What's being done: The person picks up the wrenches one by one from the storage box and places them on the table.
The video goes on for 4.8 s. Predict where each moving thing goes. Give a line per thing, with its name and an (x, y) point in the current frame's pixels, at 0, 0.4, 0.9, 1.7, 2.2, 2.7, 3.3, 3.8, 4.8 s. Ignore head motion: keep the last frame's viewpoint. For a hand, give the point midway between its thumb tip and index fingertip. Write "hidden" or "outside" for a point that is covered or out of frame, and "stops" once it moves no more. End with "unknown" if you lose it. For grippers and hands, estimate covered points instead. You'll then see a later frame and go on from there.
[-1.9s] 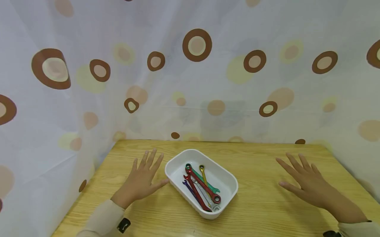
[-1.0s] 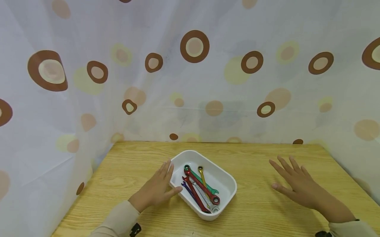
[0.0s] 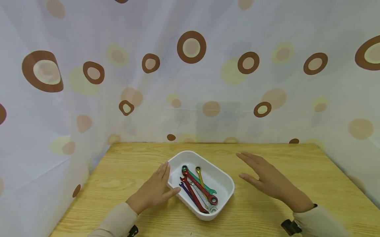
red ratchet wrench: (200, 186) (200, 186) (200, 186) (198, 186) (196, 188) (196, 188) (196, 188) (197, 187) (202, 174)
right hand: (241, 163) (210, 166) (198, 173) (197, 179) (197, 181) (196, 182) (198, 183) (196, 182) (200, 164)

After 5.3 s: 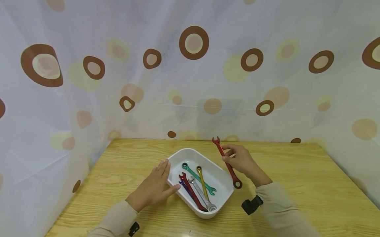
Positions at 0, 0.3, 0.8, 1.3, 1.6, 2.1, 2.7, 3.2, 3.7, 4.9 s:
red ratchet wrench: (227, 163) (239, 166) (240, 175) (241, 178) (242, 179) stops
right hand: (224, 152) (237, 156) (240, 166) (240, 169) (242, 169) (243, 168) (243, 168) (242, 164) (220, 159) (207, 180)

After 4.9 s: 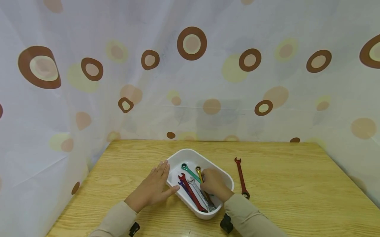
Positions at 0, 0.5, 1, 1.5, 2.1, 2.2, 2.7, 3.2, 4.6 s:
gold ratchet wrench: (203, 184) (204, 183) (205, 182) (204, 177) (239, 163) (246, 166) (256, 177) stops
right hand: (206, 181) (206, 178) (204, 176) (203, 169) (237, 155) (245, 157) (256, 166) (256, 169) (256, 169)

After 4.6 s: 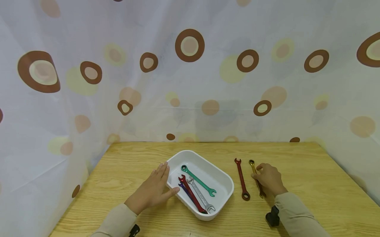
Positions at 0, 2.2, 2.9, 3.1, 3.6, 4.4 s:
right hand: (256, 170) (199, 173) (202, 178) stops

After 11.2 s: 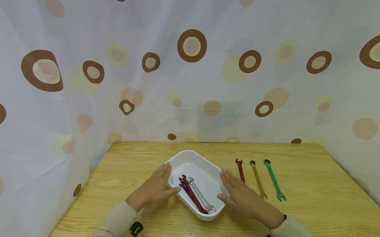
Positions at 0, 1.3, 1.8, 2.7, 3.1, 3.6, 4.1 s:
silver open-end wrench: (201, 195) (202, 196) (202, 194) (202, 192) (203, 191) (200, 180) (187, 162)
left hand: (181, 174) (210, 193) (210, 191) (209, 191) (210, 190) (208, 179) (194, 162)

